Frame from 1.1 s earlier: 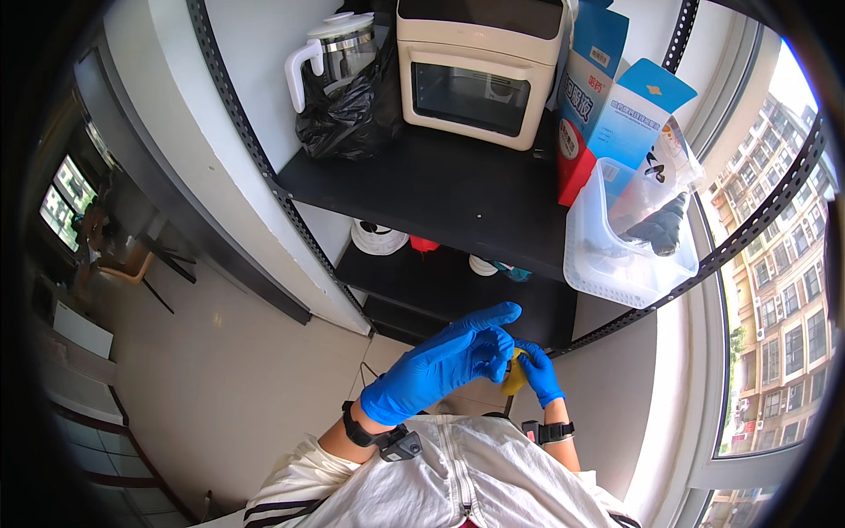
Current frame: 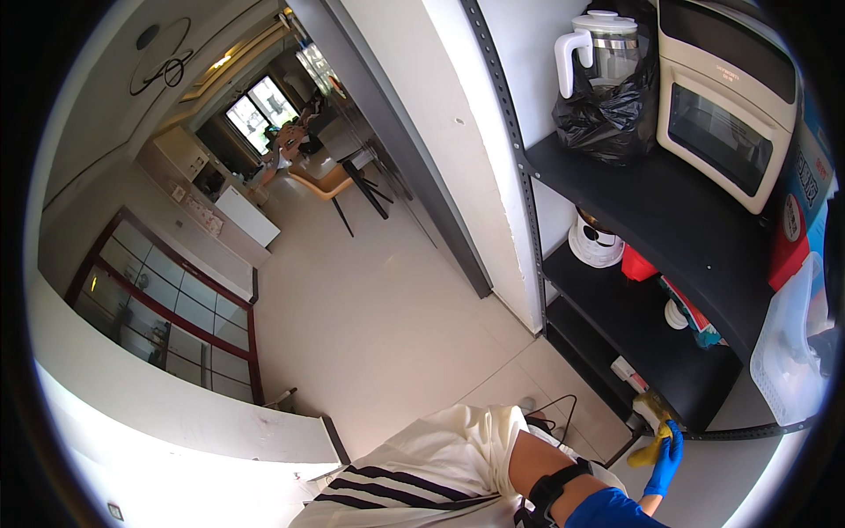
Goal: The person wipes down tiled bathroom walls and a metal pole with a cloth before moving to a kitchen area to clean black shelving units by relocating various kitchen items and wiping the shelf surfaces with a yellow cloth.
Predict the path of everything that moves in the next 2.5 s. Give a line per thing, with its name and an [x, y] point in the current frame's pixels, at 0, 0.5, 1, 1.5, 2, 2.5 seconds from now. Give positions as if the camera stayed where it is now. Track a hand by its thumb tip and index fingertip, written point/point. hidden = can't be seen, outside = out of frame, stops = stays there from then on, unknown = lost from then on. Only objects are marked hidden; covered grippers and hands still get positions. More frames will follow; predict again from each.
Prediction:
yellow cloth: [651, 441] [652, 436] [674, 401] [738, 282] [631, 213] [715, 259]
right hand: [668, 439]/[671, 426] [667, 432]/[669, 420] [700, 407]/[703, 390] [731, 293]/[738, 264] [614, 221]/[615, 195] [708, 289]/[719, 256]

